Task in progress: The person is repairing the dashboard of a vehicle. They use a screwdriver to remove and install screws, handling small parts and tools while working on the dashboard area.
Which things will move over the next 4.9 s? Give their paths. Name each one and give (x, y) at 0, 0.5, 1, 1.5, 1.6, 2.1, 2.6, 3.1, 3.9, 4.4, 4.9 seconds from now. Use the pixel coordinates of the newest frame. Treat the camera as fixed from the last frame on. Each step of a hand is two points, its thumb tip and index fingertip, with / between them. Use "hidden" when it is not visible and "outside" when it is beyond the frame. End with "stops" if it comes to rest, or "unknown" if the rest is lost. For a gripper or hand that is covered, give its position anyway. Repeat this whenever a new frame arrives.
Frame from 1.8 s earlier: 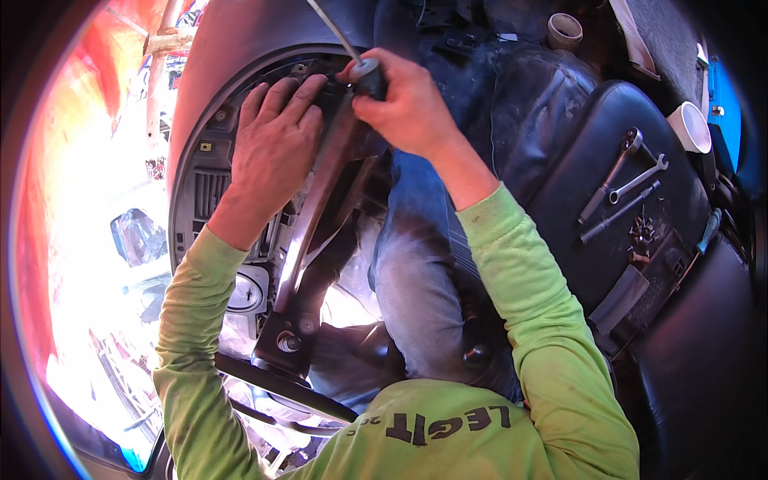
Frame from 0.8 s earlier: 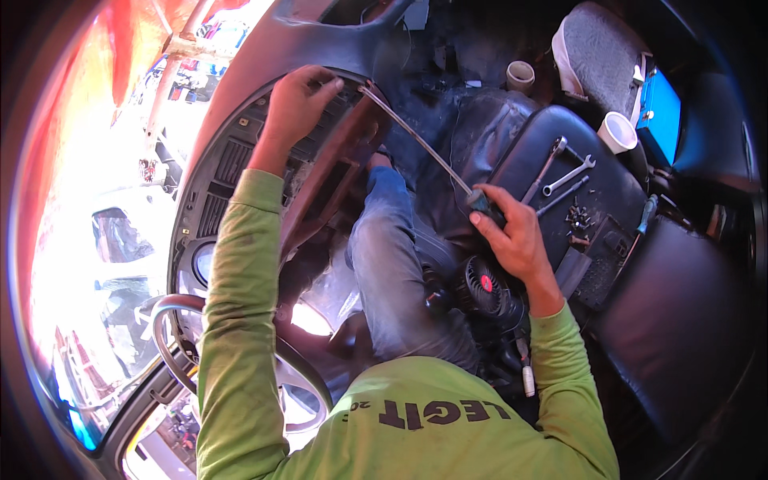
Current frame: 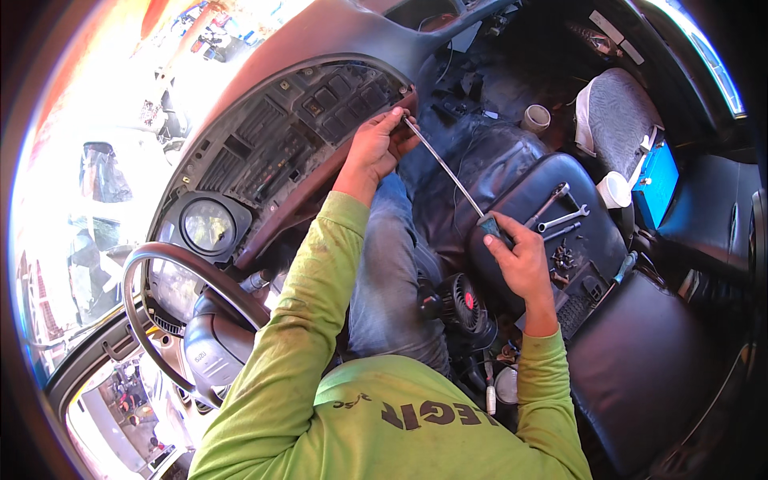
long screwdriver with blue-black handle: (480, 214) (475, 173) (478, 159) (480, 144) (482, 141) (487, 136) (498, 128) (475, 140) (474, 139) (482, 147) (489, 142)
left hand: (397, 107)/(406, 112) (390, 100)/(406, 97) (392, 101)/(406, 91) (395, 99)/(401, 92) (395, 99)/(402, 92) (400, 92)/(403, 90) (406, 88)/(407, 86) (401, 88)/(406, 86) (410, 90)/(411, 87) stops
right hand: (491, 239)/(495, 211) (495, 205)/(494, 174) (500, 188)/(495, 158) (506, 170)/(503, 142) (507, 164)/(503, 138) (511, 159)/(504, 137) (530, 144)/(529, 128) (503, 171)/(505, 149) (504, 169)/(505, 143) (513, 169)/(508, 159) (520, 175)/(518, 147)

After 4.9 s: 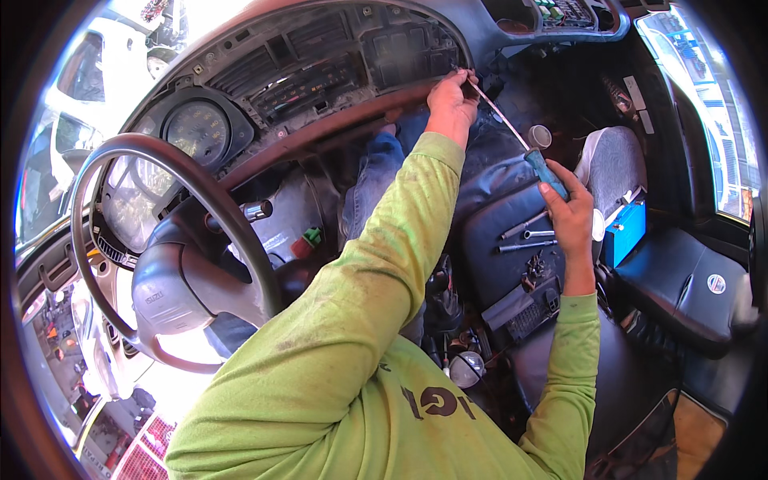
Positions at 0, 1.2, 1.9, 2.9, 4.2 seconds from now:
long screwdriver with blue-black handle: (527, 149) (534, 144) (542, 137) (601, 224) (559, 182)
left hand: (460, 71)/(460, 70) (464, 70)/(462, 69) (463, 61)/(466, 67) (487, 80)/(494, 88) (172, 409)/(165, 386)
right hand: (544, 187)/(548, 164) (548, 171)/(549, 162) (577, 166)/(567, 144) (589, 225)/(578, 212) (526, 176)/(520, 167)

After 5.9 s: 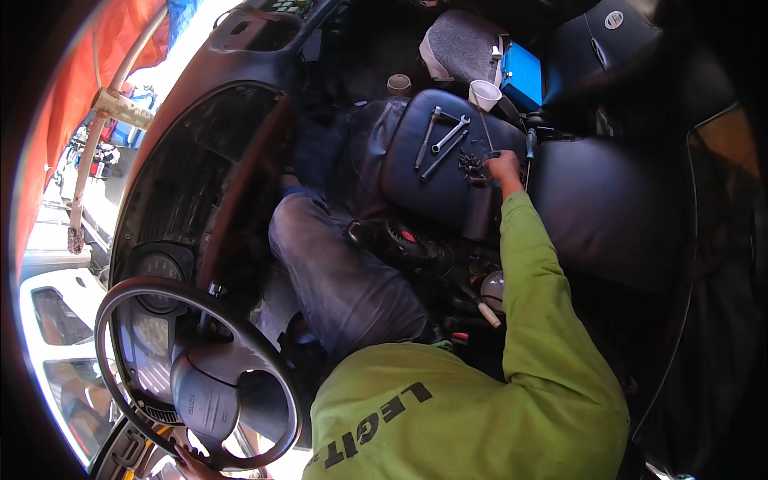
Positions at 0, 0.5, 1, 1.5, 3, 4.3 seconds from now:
long screwdriver with blue-black handle: (492, 149) (488, 145) (494, 143) (484, 150) (449, 151) (410, 187)
left hand: (173, 442)/(172, 440) (179, 449)/(177, 446) (178, 444)/(176, 442) (173, 437)/(171, 436) (174, 433)/(173, 433) (189, 448)/(193, 443)
right hand: (487, 163)/(492, 161) (479, 158)/(484, 151) (483, 149)/(491, 150) (485, 163)/(485, 159) (427, 163)/(442, 150) outside

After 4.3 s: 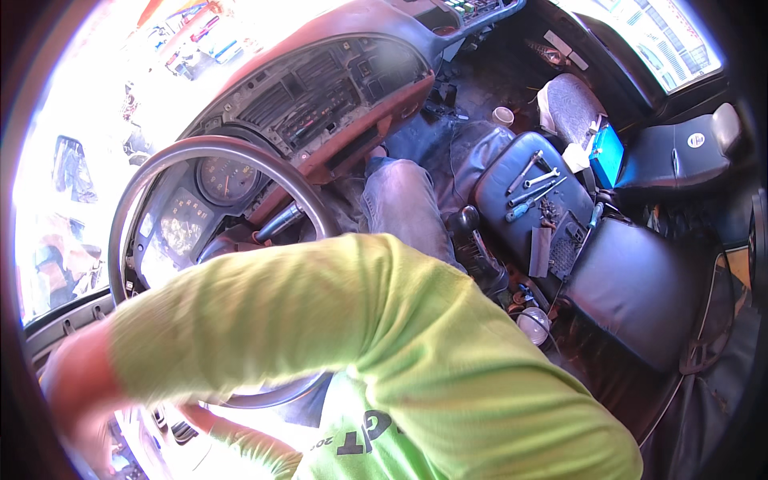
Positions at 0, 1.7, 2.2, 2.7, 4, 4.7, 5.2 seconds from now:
left hand: (157, 362)/(163, 358) (199, 329)/(202, 307) (191, 320)/(192, 302) (194, 322)/(195, 301) (184, 323)/(187, 314) (160, 331)/(152, 335) (123, 273)/(121, 271)
right hand: (100, 425)/(91, 398) (203, 122)/(218, 105) (225, 91)/(241, 84) (238, 86)/(253, 85) (226, 102)/(252, 100) (223, 166)/(227, 109) (238, 181)/(218, 135)

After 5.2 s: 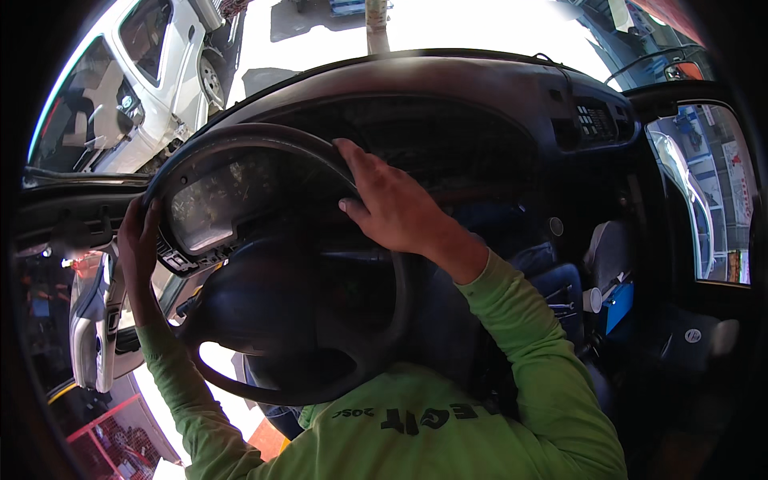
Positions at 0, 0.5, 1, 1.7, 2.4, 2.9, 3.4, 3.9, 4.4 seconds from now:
long screwdriver with blue-black handle: hidden (542, 320) (542, 320) (542, 320) (542, 320) (542, 320) (542, 320) (546, 328) (592, 363)
left hand: (155, 200)/(152, 191) (153, 195)/(148, 192) (144, 215)/(135, 212) (130, 203)/(114, 200) (508, 290)/(495, 277) (605, 464)/(625, 423) (553, 361)/(565, 351) (528, 340)/(538, 331) (573, 376)/(576, 368)
right hand: (340, 203)/(344, 142) (353, 187)/(367, 162) (428, 246)/(413, 216) (570, 363)/(577, 360) (571, 393)/(588, 388) (571, 366)/(584, 360) (555, 368)/(568, 355) (564, 370)/(574, 352) (577, 386)/(596, 355)

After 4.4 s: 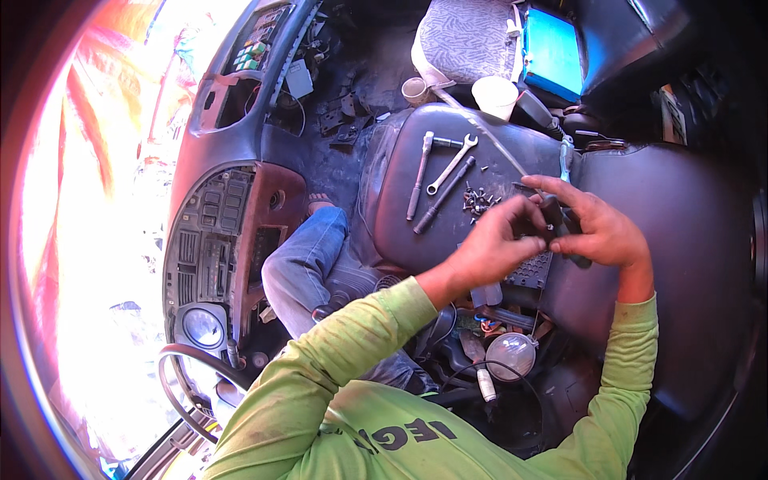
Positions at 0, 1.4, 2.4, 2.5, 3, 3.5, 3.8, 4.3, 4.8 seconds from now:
long screwdriver with blue-black handle: (538, 192) (605, 185) (606, 181) (605, 181) (604, 183) stops
smooth gray rectangular plastic cover: (486, 292) (486, 292) (481, 283) (482, 284) (503, 304) stops
left hand: (540, 238)/(534, 220) (459, 220)/(458, 206) (476, 257)/(473, 245) (471, 261)/(470, 247) (479, 288)/(480, 271) (468, 243)/(477, 214) (466, 229)/(479, 198) (464, 227)/(474, 208) (457, 213)/(461, 198)
right hand: (554, 253)/(528, 174) (631, 201)/(634, 175) (631, 194)/(635, 168) (630, 196)/(633, 169) (629, 196)/(632, 169) (626, 194)/(632, 168) (626, 200)/(630, 173) stops

